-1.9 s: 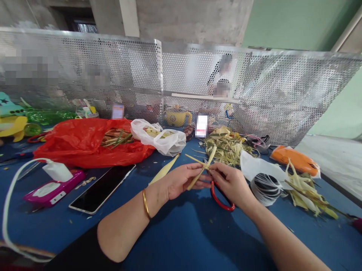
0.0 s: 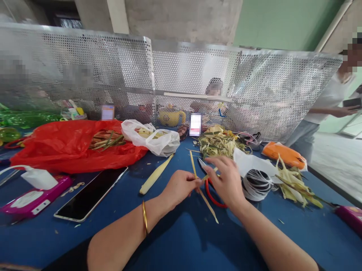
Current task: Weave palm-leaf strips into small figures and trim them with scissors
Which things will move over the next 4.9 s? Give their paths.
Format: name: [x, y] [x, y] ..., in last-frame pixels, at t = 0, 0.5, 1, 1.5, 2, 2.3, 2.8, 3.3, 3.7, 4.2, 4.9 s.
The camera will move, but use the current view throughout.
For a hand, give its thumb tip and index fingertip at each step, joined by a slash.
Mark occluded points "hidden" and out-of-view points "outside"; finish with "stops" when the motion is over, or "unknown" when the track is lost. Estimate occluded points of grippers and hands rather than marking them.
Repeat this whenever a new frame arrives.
pale yellow palm-leaf strips: [200, 183] [201, 188] [201, 183] [196, 172] [196, 175] [193, 171] [197, 175] [199, 178] [205, 199] [197, 180] [194, 175]
left hand: [204, 180]/[201, 190] [208, 182]/[205, 193] [207, 181]/[206, 187] [202, 174]/[200, 176] [203, 178]/[201, 178] [199, 168]/[199, 173] [201, 173]/[200, 177] [203, 176]/[200, 183] [207, 194]/[204, 207] [198, 168]/[198, 183] [201, 174]/[198, 175]
right hand: [206, 166]/[206, 164] [205, 167]/[204, 174] [205, 168]/[210, 177] [195, 189]/[191, 190] [189, 194]/[189, 204] [195, 179]/[196, 179] [201, 168]/[204, 177] [207, 167]/[207, 171] [201, 171]/[205, 179] [204, 174]/[201, 176] [198, 180]/[197, 183]

